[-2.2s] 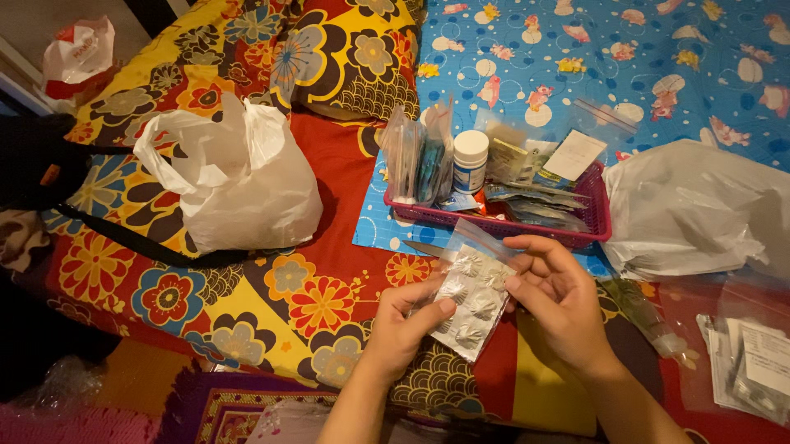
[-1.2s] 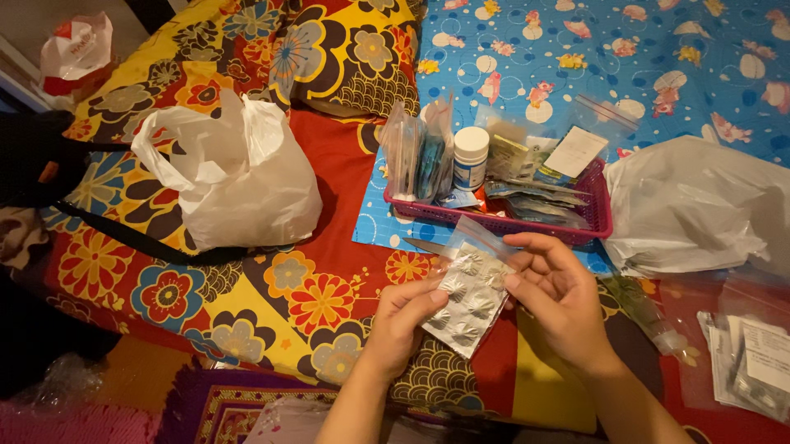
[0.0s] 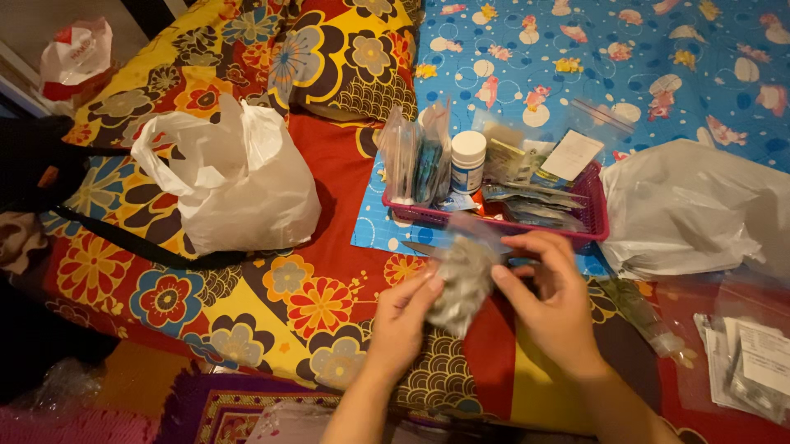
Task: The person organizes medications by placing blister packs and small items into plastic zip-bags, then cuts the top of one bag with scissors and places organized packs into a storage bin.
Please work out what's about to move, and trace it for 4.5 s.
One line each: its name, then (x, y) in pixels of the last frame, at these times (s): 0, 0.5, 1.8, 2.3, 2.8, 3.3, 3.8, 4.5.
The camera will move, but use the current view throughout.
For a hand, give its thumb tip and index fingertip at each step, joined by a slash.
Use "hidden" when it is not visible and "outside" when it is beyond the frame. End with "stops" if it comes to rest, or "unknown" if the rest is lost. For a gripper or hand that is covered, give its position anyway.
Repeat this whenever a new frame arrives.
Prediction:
zip bag of foil vitamin packs with handwriting: (464, 279) (473, 261) (498, 288) (539, 293) (607, 305) (688, 318) (715, 330) (758, 347)
left hand: (439, 283)/(456, 275) (460, 292)/(450, 246) (491, 325)/(476, 267) (548, 339)/(522, 276) (633, 357)/(603, 289) (741, 373)/(695, 302) outside/(777, 340) (488, 263)/(484, 237)
right hand: (496, 277)/(505, 246) (502, 271)/(492, 257) (517, 300)/(506, 259) (585, 318)/(566, 257) (684, 334)/(656, 268) outside (760, 347)/(783, 311) (581, 221)/(575, 197)

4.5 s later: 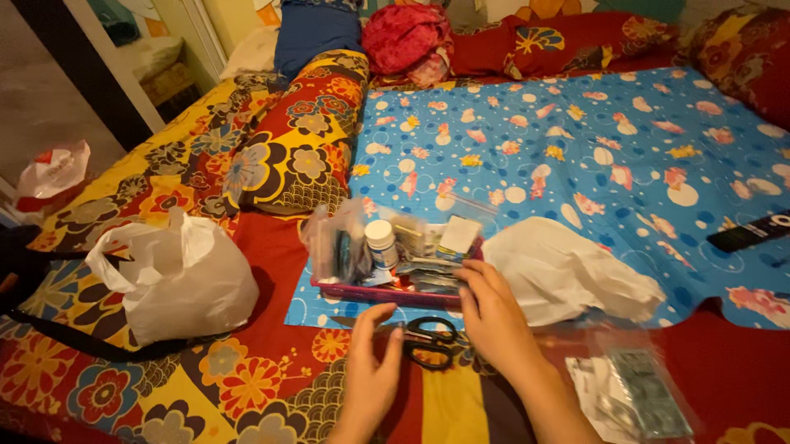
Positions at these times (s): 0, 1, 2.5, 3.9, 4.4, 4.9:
clear zip bag with white printed label: hidden (387, 340) (373, 359) stops
small silver blister strip: hidden (381, 363) (400, 376) stops
left hand: (395, 331)/(391, 310) (360, 337)/(352, 308) (343, 326)/(382, 312) stops
right hand: (464, 291)/(457, 272) (416, 346)/(425, 332) (401, 349)/(406, 326) (400, 345)/(404, 327) stops

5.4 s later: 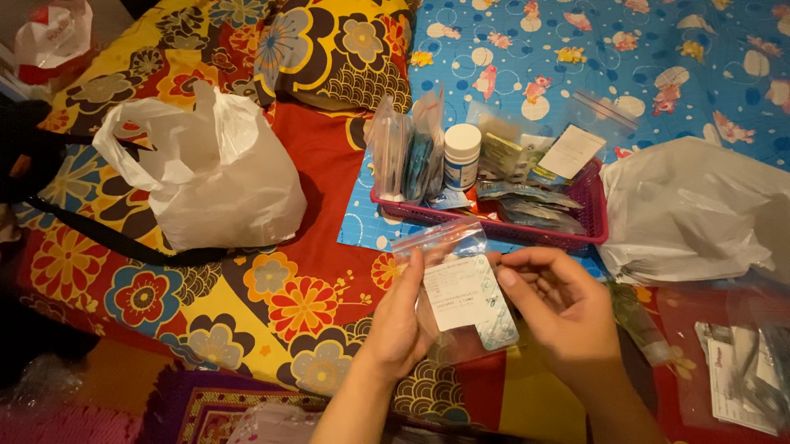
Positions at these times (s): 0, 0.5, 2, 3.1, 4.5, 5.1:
clear zip bag with white printed label: (456, 294) (454, 289) (471, 336) (448, 278) (453, 277) (456, 278)
small silver blister strip: (492, 311) (492, 312) (472, 373) hidden hidden hidden
left hand: (416, 251)/(463, 238) (411, 247)/(463, 227) (469, 296)/(485, 287) (489, 289)/(474, 292) (472, 289)/(478, 296) (461, 280)/(461, 284)
right hand: (506, 278)/(505, 262) (508, 280)/(506, 262) (506, 302)/(491, 281) (497, 293)/(513, 288) (491, 288)/(477, 292) (494, 285)/(496, 273)

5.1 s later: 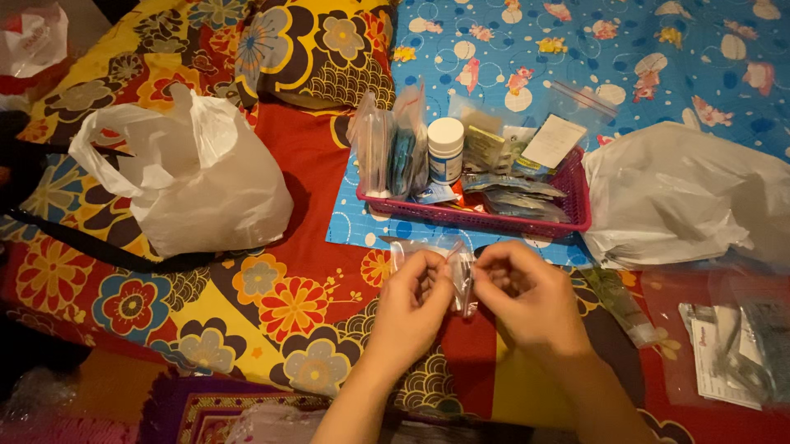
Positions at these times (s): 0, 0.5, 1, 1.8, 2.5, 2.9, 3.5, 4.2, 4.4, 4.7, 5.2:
clear zip bag with white printed label: (442, 271) (434, 259) (468, 252) (390, 266) (407, 291) (407, 291) (407, 291) (407, 291) (407, 288) (394, 283) (355, 253)
small silver blister strip: hidden hidden (455, 277) (527, 208) (433, 255) (436, 251) (152, 121) hidden hidden hidden hidden
black-handled scissors: (469, 254) (469, 254) (469, 254) (469, 254) (469, 254) (469, 254) (469, 254) (469, 254) (469, 254) (479, 272) (457, 287)
left hand: (449, 274)/(449, 278) (480, 286)/(473, 275) (419, 256)/(409, 227) (346, 246)/(348, 242) (392, 248)/(384, 231) (412, 259)/(409, 234) (162, 168)/(136, 137) (363, 252)/(346, 227) (401, 301)/(344, 265) (378, 283)/(347, 248) (349, 265)/(335, 245)
right hand: (482, 277)/(483, 266) (478, 282)/(467, 262) (496, 271)/(483, 258) (563, 236)/(567, 225) (477, 276)/(467, 258) (480, 270)/(473, 252) (460, 276)/(454, 262) (476, 277)/(474, 264) (496, 286)/(493, 273) (498, 290)/(508, 262) (473, 315)/(479, 319)

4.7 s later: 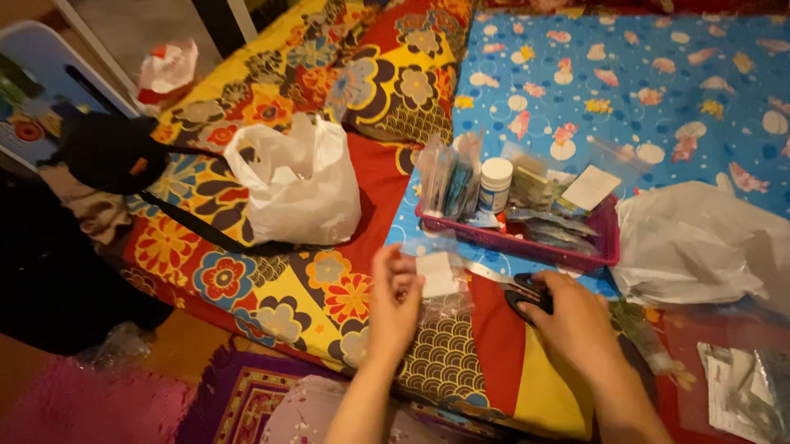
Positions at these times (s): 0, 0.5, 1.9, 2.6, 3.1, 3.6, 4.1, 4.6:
clear zip bag with white printed label: (437, 280) (409, 250) (424, 264) (402, 247) (412, 249) (403, 244) (419, 254) (431, 271)
black-handled scissors: (510, 282) (485, 290) (463, 295) (475, 295) (472, 302) (475, 305) (464, 300) (466, 300)
left hand: (421, 281)/(400, 248) (401, 261)/(391, 244) (417, 276)/(410, 258) (397, 267)/(386, 241) (399, 269)/(393, 253) (396, 263)/(385, 251) (410, 273)/(401, 257) (418, 287)/(413, 268)
right hand: (525, 303)/(537, 281) (500, 321)/(505, 328) (474, 325)/(477, 336) (489, 319)/(498, 336) (493, 331)/(501, 342) (487, 336)/(502, 346) (470, 327)/(484, 344) (471, 323)/(483, 341)

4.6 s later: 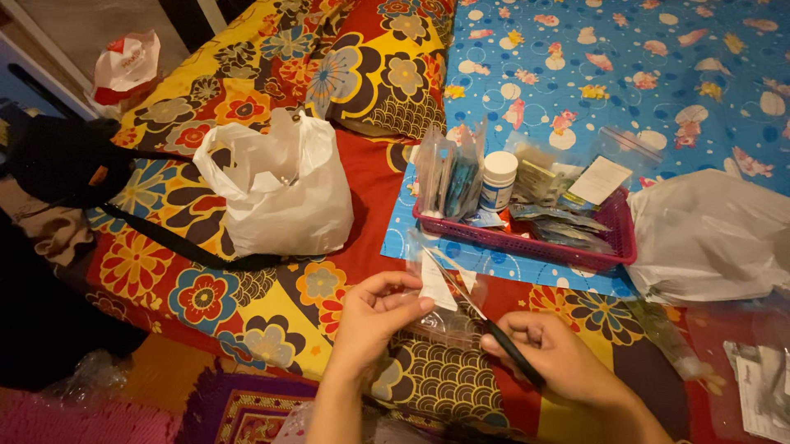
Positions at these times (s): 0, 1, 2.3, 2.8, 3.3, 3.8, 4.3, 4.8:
clear zip bag with white printed label: (441, 286) (420, 269) (433, 312) (433, 298) (467, 278) (459, 273) (288, 140) hidden
black-handled scissors: (481, 317) (485, 330) (479, 325) (520, 280) (548, 297) stops
left hand: (425, 304)/(419, 282) (407, 282)/(395, 264) (420, 307)/(420, 290) (413, 287)/(417, 271) (488, 312)/(484, 281) (456, 275)/(459, 271) (245, 123)/(256, 109) (316, 135)/(316, 136)
right hand: (486, 341)/(499, 360) (496, 358)/(502, 369) (486, 352)/(505, 368) (521, 313)/(513, 309) (571, 317)/(585, 301) (544, 293)/(546, 287) (519, 293)/(521, 285) (548, 300)/(547, 290)

